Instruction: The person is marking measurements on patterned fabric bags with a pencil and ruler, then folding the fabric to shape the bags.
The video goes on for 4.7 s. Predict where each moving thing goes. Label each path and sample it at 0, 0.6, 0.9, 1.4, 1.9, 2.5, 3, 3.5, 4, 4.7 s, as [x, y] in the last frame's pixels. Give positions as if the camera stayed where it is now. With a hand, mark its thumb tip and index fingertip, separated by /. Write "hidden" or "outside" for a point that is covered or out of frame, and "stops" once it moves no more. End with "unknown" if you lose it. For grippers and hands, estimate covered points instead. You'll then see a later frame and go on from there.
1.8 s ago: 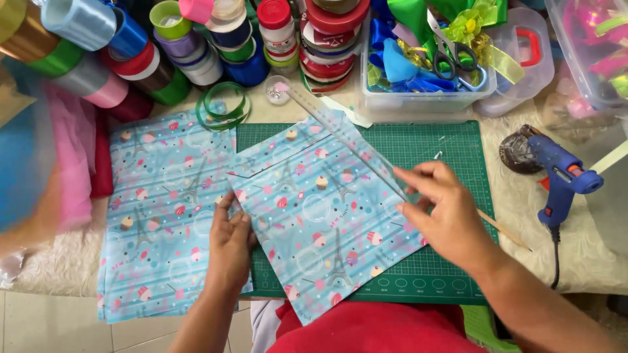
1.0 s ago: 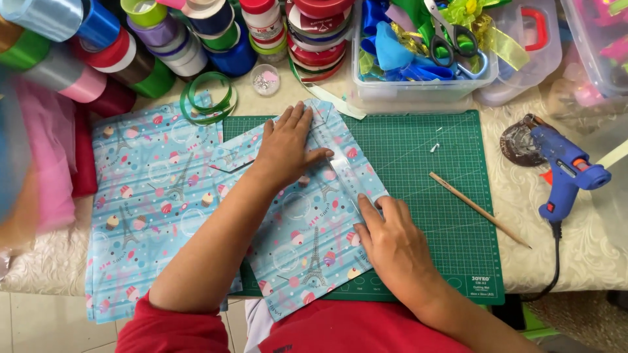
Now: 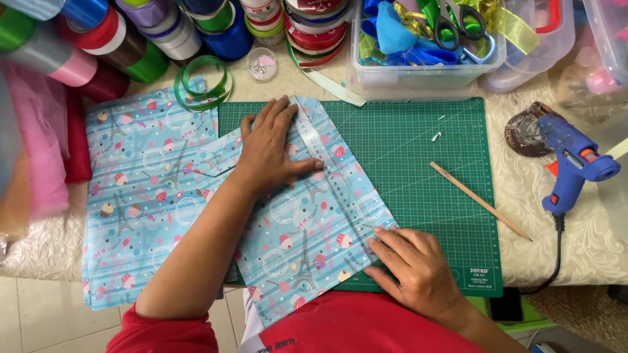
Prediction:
right hand: [365, 267]/[370, 241] [371, 270]/[374, 248] [372, 270]/[374, 248] [384, 274]/[384, 259] [391, 273]/[386, 260] stops

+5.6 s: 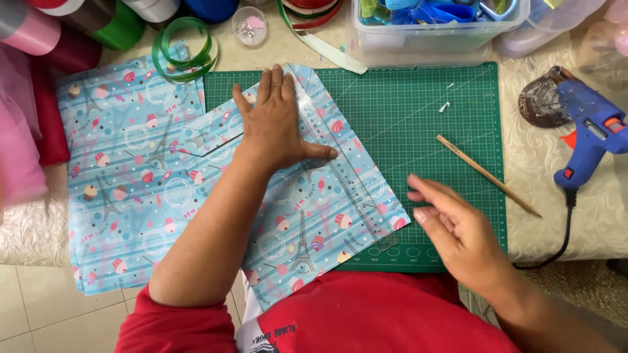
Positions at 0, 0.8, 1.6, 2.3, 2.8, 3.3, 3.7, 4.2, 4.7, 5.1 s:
clear plastic ruler: [337, 155] [322, 159] [326, 154] [311, 165] [308, 166] [314, 168] stops
right hand: [420, 216]/[412, 179] [325, 84]/[318, 79] [317, 66]/[307, 61] [338, 94]/[334, 96] [346, 180]/[356, 179] [392, 226]/[394, 208] [390, 230]/[390, 215] [384, 178]/[367, 150] [313, 73]/[318, 87] [317, 71]/[318, 75]

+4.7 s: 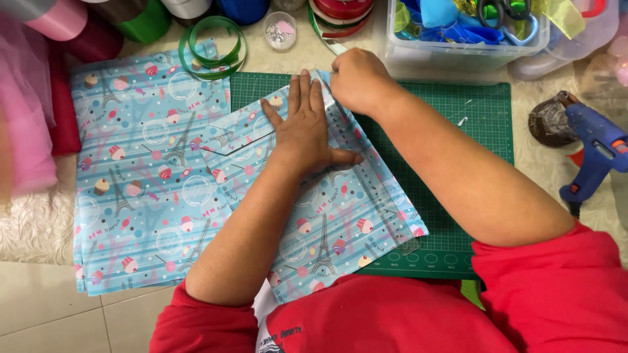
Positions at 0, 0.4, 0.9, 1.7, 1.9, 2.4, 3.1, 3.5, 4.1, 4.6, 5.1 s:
light blue patterned bag: [317, 183] [317, 182] [316, 185] [323, 177] [327, 170] [362, 141] [423, 76] [239, 100] [304, 166] [313, 171] [310, 168]
clear plastic ruler: [361, 163] [363, 162] [363, 166] [397, 170] [397, 170] [388, 161] [404, 223] [428, 230] [403, 145] [366, 142] [366, 151]
left hand: [362, 162]/[312, 79] [361, 161]/[313, 79] [362, 161]/[312, 79] [373, 125]/[375, 138] [375, 114]/[366, 122] [404, 84]/[398, 79] [333, 10]/[349, 3] outside/[25, 100] [249, 204]/[213, 179] [360, 173]/[328, 106] [363, 163]/[331, 100]
right hand: [339, 78]/[344, 92] [347, 76]/[348, 79] [401, 229]/[408, 186] [438, 239]/[450, 195] [440, 231]/[462, 187] [391, 234]/[397, 208] [475, 232]/[461, 221] [547, 251]/[535, 234] [460, 206]/[446, 181] [378, 224]/[386, 181] [417, 249]/[415, 231]

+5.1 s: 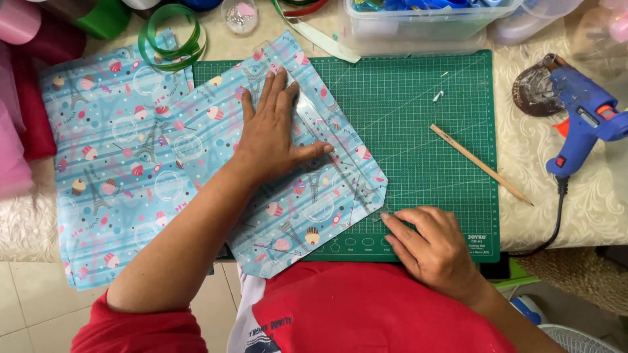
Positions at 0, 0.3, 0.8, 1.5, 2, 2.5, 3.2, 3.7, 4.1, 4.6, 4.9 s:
left hand: [331, 148]/[295, 84] [337, 153]/[298, 77] [336, 150]/[298, 74] [337, 149]/[299, 74] [334, 150]/[289, 72] [336, 151]/[287, 71] [336, 151]/[289, 73] [346, 168]/[293, 69] [350, 166]/[294, 76] stops
right hand: [387, 235]/[384, 217] [385, 236]/[381, 213] [386, 236]/[385, 210] [387, 235]/[385, 210] [388, 233]/[384, 210] [387, 232]/[383, 210] [388, 230]/[383, 211] [408, 216]/[391, 185] [406, 177]/[392, 152] [360, 194]/[349, 167] [354, 134]/[333, 134]

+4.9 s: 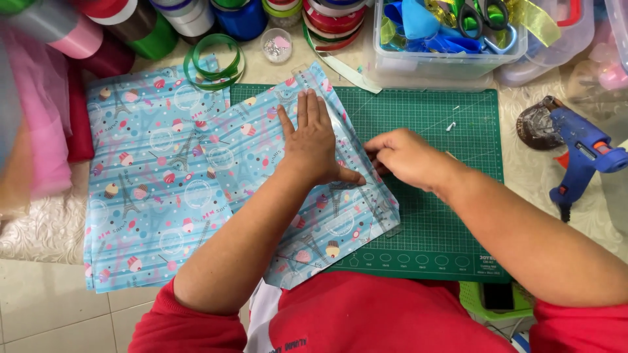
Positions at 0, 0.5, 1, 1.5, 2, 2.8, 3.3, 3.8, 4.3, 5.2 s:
light blue patterned bag: [297, 176] [299, 177] [298, 178] [297, 176] [297, 179] [289, 180] stops
clear plastic ruler: [343, 152] [346, 152] [345, 151] [341, 150] [348, 154] [403, 146] [401, 139] stops
left hand: [364, 185]/[319, 102] [362, 187]/[320, 98] [360, 186]/[320, 97] [363, 184]/[317, 102] [356, 188]/[312, 94] [359, 263]/[350, 192] [334, 153]/[332, 127] [344, 138]/[326, 92] [339, 143]/[323, 97] [358, 189]/[325, 96]
right hand: [373, 156]/[353, 155] [348, 91]/[336, 91] [339, 98]/[324, 98] [401, 201]/[384, 194] [387, 226]/[395, 195] [458, 219]/[460, 207] [369, 204]/[374, 169] [364, 199]/[350, 175] [375, 214]/[349, 187] [375, 242]/[369, 225]

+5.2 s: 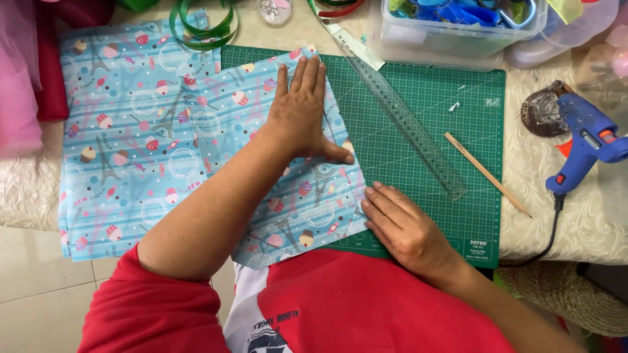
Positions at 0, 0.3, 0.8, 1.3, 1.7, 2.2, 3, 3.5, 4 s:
light blue patterned bag: [280, 157] [282, 158] [286, 161] [287, 165] [265, 156] [263, 155] [262, 154] stops
clear plastic ruler: [398, 112] [398, 112] [398, 112] [398, 112] [398, 112] [399, 116] [425, 174] [414, 184] [417, 134]
left hand: [352, 166]/[323, 65] [352, 165]/[323, 64] [350, 167]/[319, 65] [352, 160]/[319, 67] [338, 180]/[330, 79] [336, 182]/[329, 79] stops
right hand: [366, 221]/[361, 202] [374, 229]/[368, 217] [377, 229]/[371, 213] [353, 190]/[344, 145] [348, 223]/[333, 193] [371, 87]/[380, 77] [361, 155]/[354, 141] [330, 158]/[329, 142] [331, 135]/[328, 120]

